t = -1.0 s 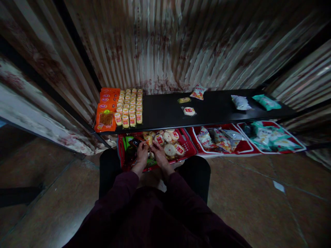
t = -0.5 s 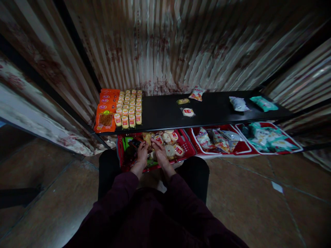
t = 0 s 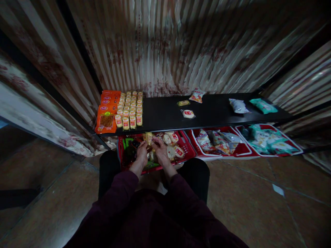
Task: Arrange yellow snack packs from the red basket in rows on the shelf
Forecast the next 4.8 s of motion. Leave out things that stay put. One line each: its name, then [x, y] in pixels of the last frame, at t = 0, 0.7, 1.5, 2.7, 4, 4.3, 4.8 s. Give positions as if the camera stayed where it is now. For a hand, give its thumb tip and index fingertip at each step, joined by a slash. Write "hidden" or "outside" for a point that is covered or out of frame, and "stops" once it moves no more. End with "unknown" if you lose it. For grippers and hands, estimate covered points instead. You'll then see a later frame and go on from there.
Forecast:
yellow snack pack with red label: [149, 138] [149, 137] [151, 133] [152, 131] [154, 117] [153, 115] [152, 110]
left hand: [148, 142]/[148, 141] [148, 140]/[148, 140] [150, 137]/[151, 137] [151, 136]/[150, 135] [152, 123]/[152, 118] [152, 122]/[152, 116] [153, 118]/[152, 112]
right hand: [152, 143]/[153, 138] [153, 141]/[154, 135] [155, 138]/[153, 135] [154, 137]/[154, 132] [156, 122]/[155, 118] [156, 120]/[154, 116] [155, 115]/[155, 112]

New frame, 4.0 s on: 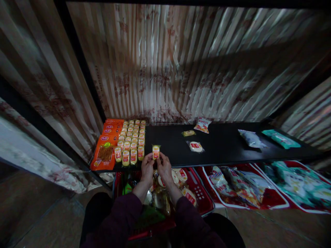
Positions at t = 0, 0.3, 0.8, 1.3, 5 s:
yellow snack pack with red label: [156, 152] [155, 149] [155, 143] [154, 139] [149, 125]
left hand: [154, 161]/[154, 155] [154, 159]/[154, 152] [155, 153]/[154, 146] [153, 148]/[155, 142] unknown
right hand: [159, 158]/[158, 152] [158, 155]/[157, 150] [157, 148]/[157, 144] [157, 144]/[157, 141] [151, 129]/[150, 127]

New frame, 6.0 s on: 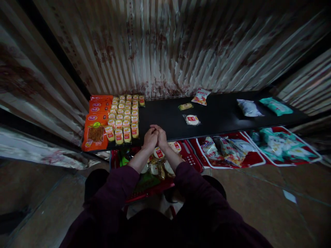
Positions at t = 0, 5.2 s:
left hand: [157, 134]/[158, 131] [149, 165]/[149, 163]
right hand: [155, 132]/[149, 127] [155, 167]/[153, 160]

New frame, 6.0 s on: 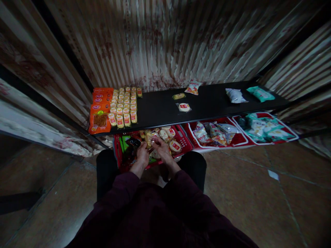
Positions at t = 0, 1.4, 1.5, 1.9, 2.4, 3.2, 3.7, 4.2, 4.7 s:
yellow snack pack with red label: [149, 140] [149, 143] [149, 143] [149, 141] [151, 139] [153, 138] [152, 132] [151, 126] [148, 118]
left hand: [147, 142]/[147, 142] [147, 144]/[148, 143] [147, 143]/[148, 143] [149, 144]/[148, 142] [150, 144]/[149, 140] [151, 143]/[151, 139] [152, 140]/[150, 135] [151, 133]/[149, 129] [148, 128]/[147, 122]
right hand: [152, 142]/[151, 138] [150, 144]/[149, 139] [150, 145]/[149, 139] [151, 146]/[151, 138] [152, 144]/[153, 138] [155, 142]/[154, 136] [155, 137]/[154, 131] [153, 130]/[152, 126] [150, 123]/[149, 120]

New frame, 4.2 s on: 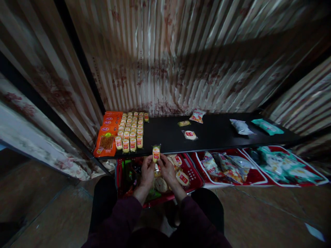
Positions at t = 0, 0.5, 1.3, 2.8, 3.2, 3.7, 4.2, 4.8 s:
yellow snack pack with red label: [156, 154] [154, 145] [153, 136] [150, 123] [150, 122] [149, 119] stops
left hand: [156, 162]/[154, 158] [153, 156]/[153, 149] [151, 146]/[152, 140] [151, 129]/[153, 127] [151, 127]/[152, 126] [150, 124]/[152, 123] [151, 121]/[152, 120] [150, 124]/[152, 122]
right hand: [159, 159]/[157, 154] [156, 150]/[154, 146] [155, 141]/[154, 139] [152, 130]/[151, 127] [152, 128]/[151, 125] [151, 126]/[150, 123] stops

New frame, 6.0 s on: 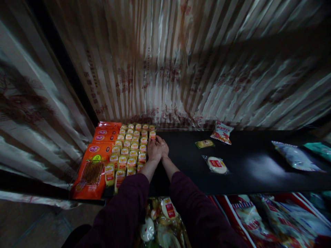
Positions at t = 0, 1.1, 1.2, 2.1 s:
right hand: [155, 143]/[155, 137] [157, 145]/[155, 138] [157, 145]/[155, 138] [162, 166]/[158, 159]

